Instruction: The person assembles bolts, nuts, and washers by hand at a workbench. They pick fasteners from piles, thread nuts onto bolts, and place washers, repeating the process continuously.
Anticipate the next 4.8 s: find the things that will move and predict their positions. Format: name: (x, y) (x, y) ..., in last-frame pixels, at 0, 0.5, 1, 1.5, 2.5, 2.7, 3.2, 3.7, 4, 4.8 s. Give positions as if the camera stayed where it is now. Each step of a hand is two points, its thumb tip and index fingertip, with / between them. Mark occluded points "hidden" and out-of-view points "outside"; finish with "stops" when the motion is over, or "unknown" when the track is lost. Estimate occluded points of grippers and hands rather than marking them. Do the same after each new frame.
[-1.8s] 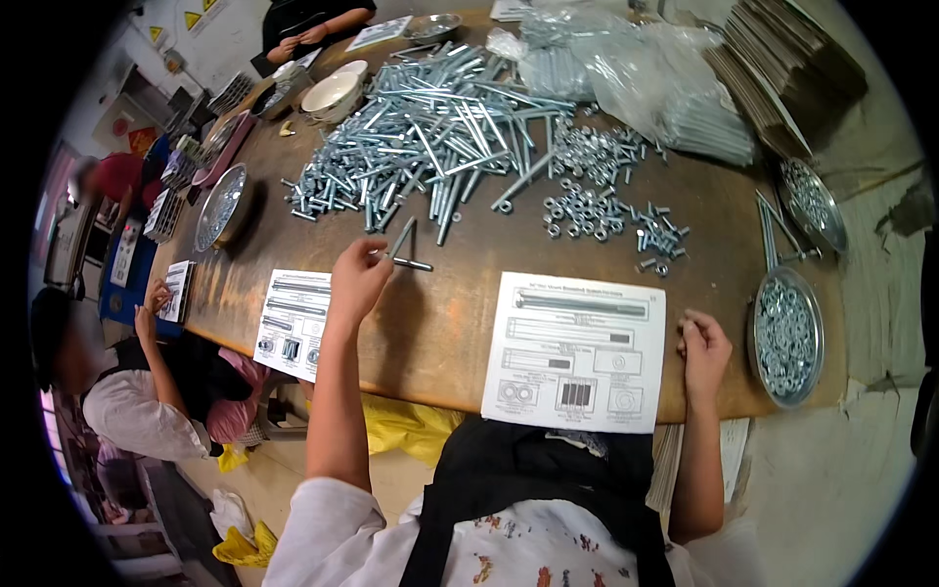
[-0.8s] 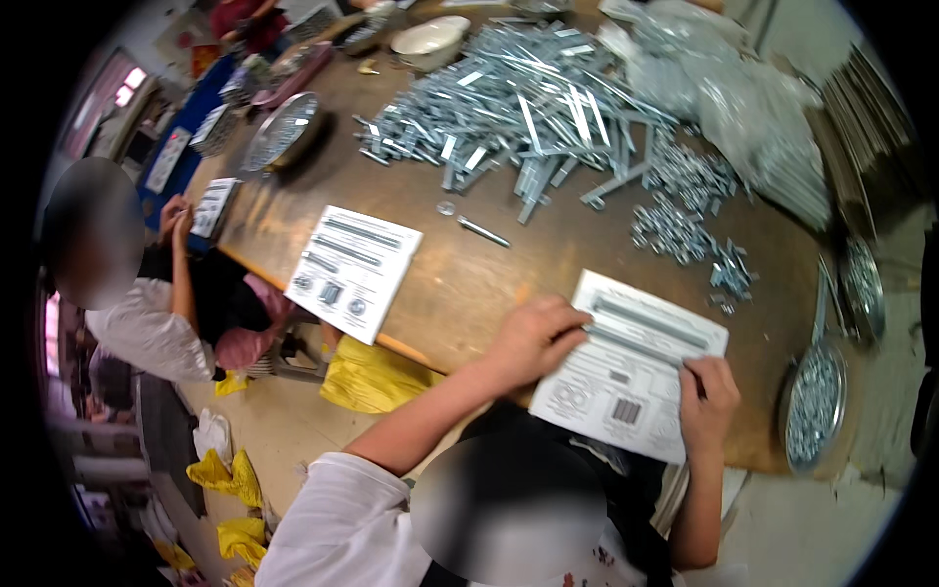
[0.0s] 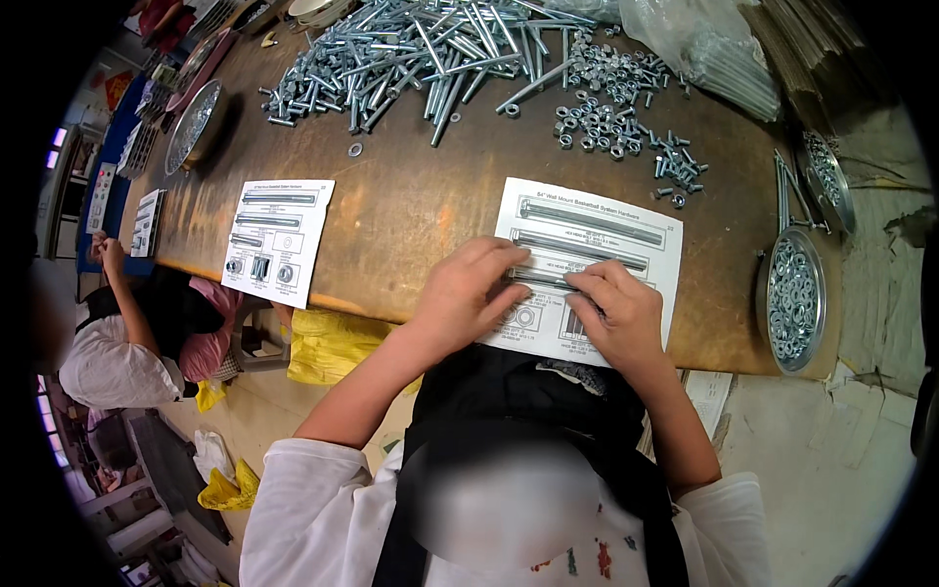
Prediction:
bunch of small screws: hidden hidden hidden hidden (646, 259) (597, 307) (595, 322) (595, 322) (589, 318) (588, 315)
left hand: (521, 288)/(523, 264) (528, 188)/(532, 172) (517, 219)/(512, 196) (504, 331)/(502, 308) (622, 262)/(617, 255) (586, 346)/(589, 329) (630, 160)/(637, 161) (592, 302)/(583, 286) (570, 343)/(562, 329) (581, 337)/(588, 292)
right hand: (577, 297)/(577, 279) (647, 187)/(643, 170) (612, 239)/(605, 229) (523, 316)/(537, 317) (657, 270)/(656, 270) (605, 315)/(604, 309) (677, 183)/(688, 177) (695, 181)/(699, 175) (650, 238)/(647, 235) (608, 301)/(609, 293)

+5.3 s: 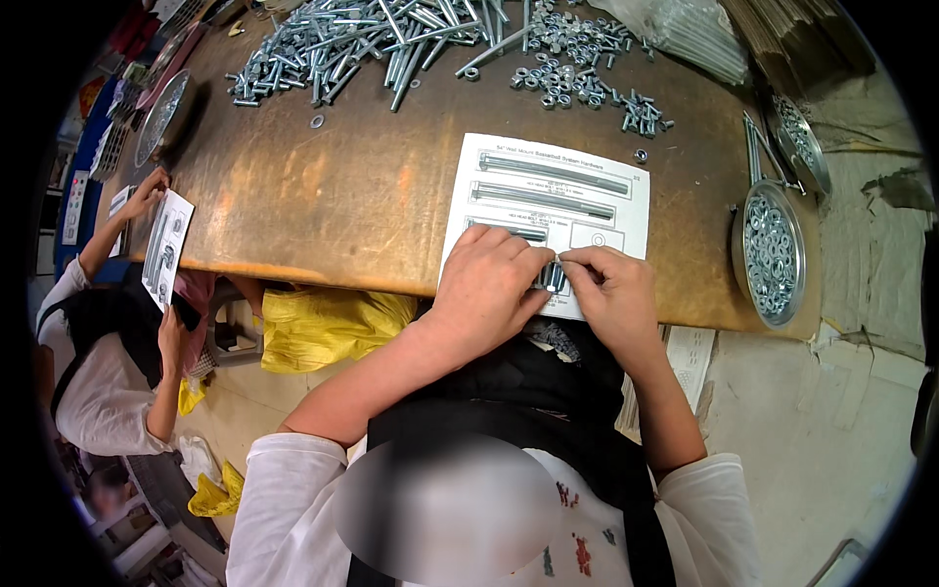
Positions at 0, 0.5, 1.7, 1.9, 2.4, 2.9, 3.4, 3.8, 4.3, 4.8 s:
stack of washers: hidden hidden (608, 288) (622, 264) (619, 259) (627, 264) (646, 283) (627, 320) (606, 286) (256, 257)
left hand: (541, 293)/(548, 255) (532, 296)/(546, 259) (660, 259)/(671, 267) (660, 224)/(674, 237) (633, 212)/(658, 224) (624, 225)/(654, 232) (643, 247)/(668, 263) (631, 296)/(653, 329) (594, 317)/(622, 360) (437, 289)/(437, 286)
right hand: (571, 263)/(569, 257) (557, 278)/(559, 262) (738, 254)/(743, 242) (753, 254)/(759, 247) (698, 256)/(710, 248) (643, 277)/(653, 255) (652, 289)/(666, 280) (639, 341)/(643, 317) (609, 297)/(619, 285) (661, 186)/(655, 181)

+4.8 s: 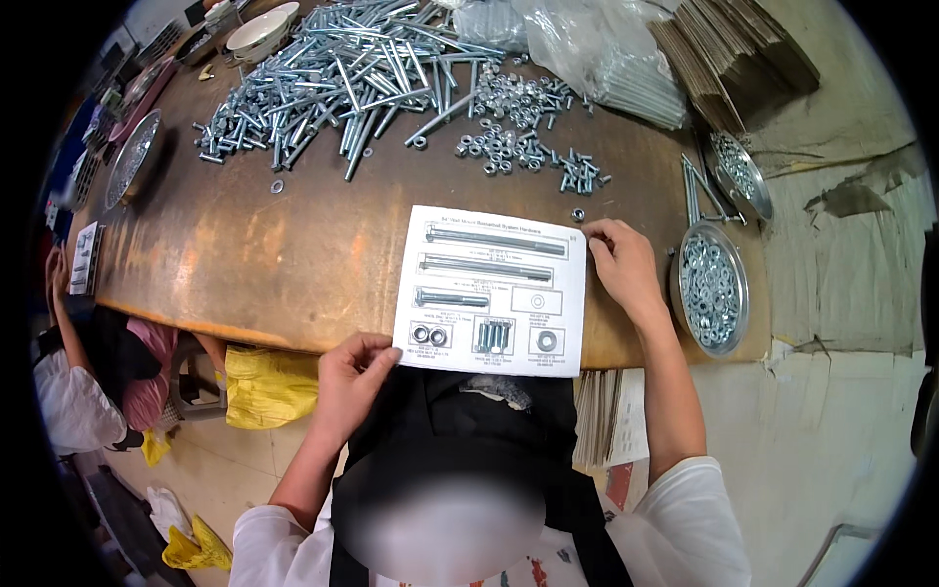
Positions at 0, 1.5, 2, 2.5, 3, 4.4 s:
printed hardware card: (491, 292) (213, 288) stops
medium steel bolt: (439, 120) (439, 120) (442, 129) hidden hidden (485, 271)
left hand: (391, 351)/(391, 348) (167, 330)/(171, 330) (224, 285)/(231, 280) (438, 301)/(439, 291) (445, 294)/(447, 284) (382, 251)/(385, 241)
right hand: (596, 239)/(591, 234) (269, 221)/(267, 220) (454, 117)/(453, 116) (455, 123)/(450, 120) (436, 111)/(433, 109) (693, 194)/(695, 192)

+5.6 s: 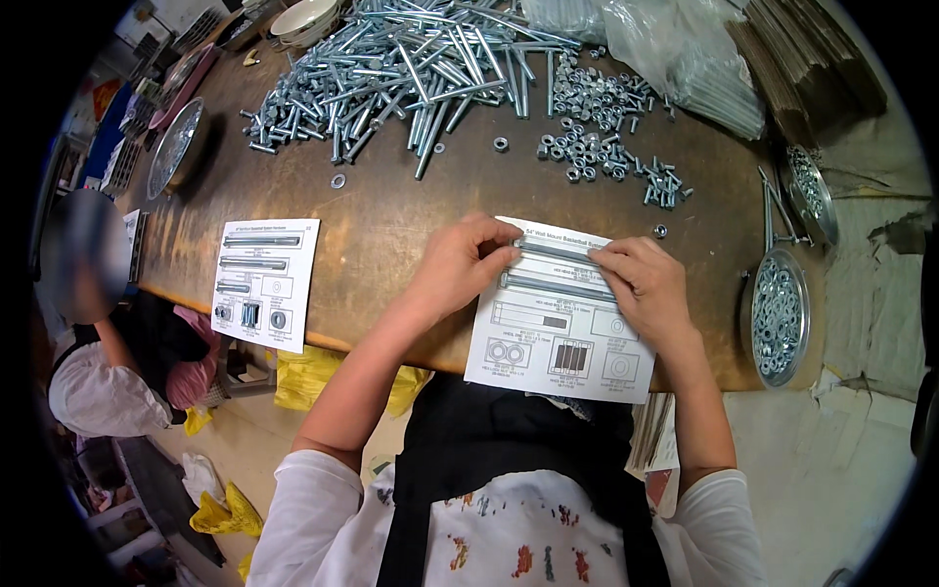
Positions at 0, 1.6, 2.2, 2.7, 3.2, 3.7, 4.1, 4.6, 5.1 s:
long steel bolt: (560, 252) (582, 257) stops
pair of hex nuts: hidden hidden hidden (666, 232) (542, 339) (507, 354) stops
bunch of small screws: hidden hidden hidden hidden hidden hidden hidden (631, 207) (661, 197)
left hand: (512, 254)/(513, 232) (494, 328)/(494, 304) (520, 217)/(519, 194) (518, 184)/(518, 171) (461, 304)/(466, 294) (498, 321)/(499, 299) (562, 234)/(571, 216) (621, 216)/(625, 198) (629, 212)/(625, 200)
right hand: (610, 270)/(602, 252) (557, 326)/(557, 315) (615, 212)/(614, 196) (669, 237)/(670, 225) (552, 342)/(548, 320) (550, 329)/(554, 313) (668, 225)/(679, 208) (645, 219)/(650, 206) (683, 213)/(683, 195)

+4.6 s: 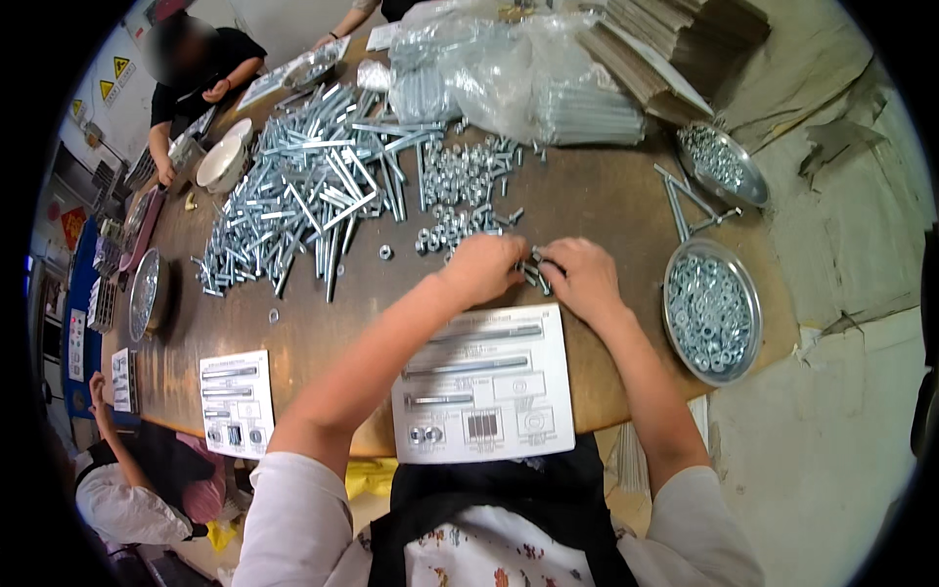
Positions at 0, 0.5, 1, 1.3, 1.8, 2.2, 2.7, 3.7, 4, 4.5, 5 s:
bunch of small screws: (528, 266) (545, 249) (496, 414) (494, 420) (494, 420) (488, 421) (487, 423) (479, 434) stops
stack of washers: hidden hidden hidden hidden hidden hidden hidden (710, 298) (720, 310) (548, 385) (561, 387)
left hand: (521, 277)/(520, 259) (527, 271)/(520, 262) (500, 438)/(477, 424) (508, 304)/(496, 286) (472, 399)/(472, 389) (488, 439)/(479, 415) (488, 437)/(482, 408) (472, 436)/(472, 418) (523, 427)/(528, 406) (549, 341)/(576, 340) (542, 354)/(580, 346)
right hand: (545, 272)/(547, 258) (564, 258)/(559, 241) (507, 412)/(502, 401) (585, 282)/(587, 269) (536, 371)/(519, 356) (512, 407)/(505, 397) (507, 412)/(502, 406) (703, 324)/(707, 308) (711, 310)/(715, 303) (578, 384)/(579, 364) (565, 390)/(564, 372)

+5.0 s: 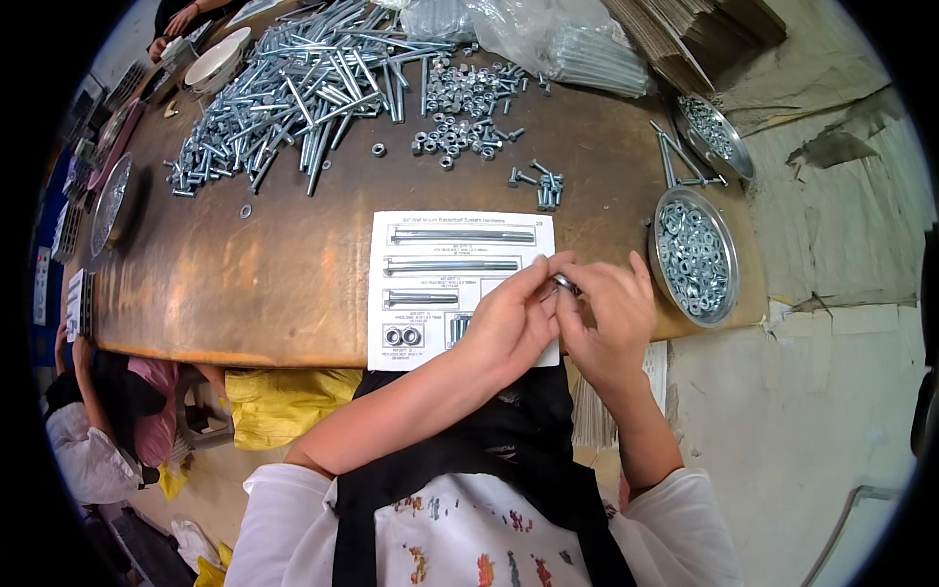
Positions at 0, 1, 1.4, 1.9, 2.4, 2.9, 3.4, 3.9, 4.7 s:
printed hardware card: (462, 289) (462, 289) (462, 289) (462, 289) (466, 303) (471, 318) (462, 318) (260, 303) (178, 314)
stack of washers: (563, 282) (527, 330) (512, 340) stops
left hand: (536, 257)/(572, 258) (512, 405)/(538, 402) (498, 348)/(523, 336) (382, 325)/(390, 320) (375, 357)/(376, 356) (375, 368)/(375, 360) (366, 369)/(366, 359) (205, 364)/(207, 357) (196, 363)/(189, 348)
right hand: (559, 296)/(563, 271) (541, 338)/(534, 296) (538, 355)/(542, 323) (592, 255)/(590, 228) (571, 238)/(568, 234) (582, 271)/(582, 266) (577, 263)/(572, 257) (337, 222)/(334, 219) (371, 175)/(370, 153)

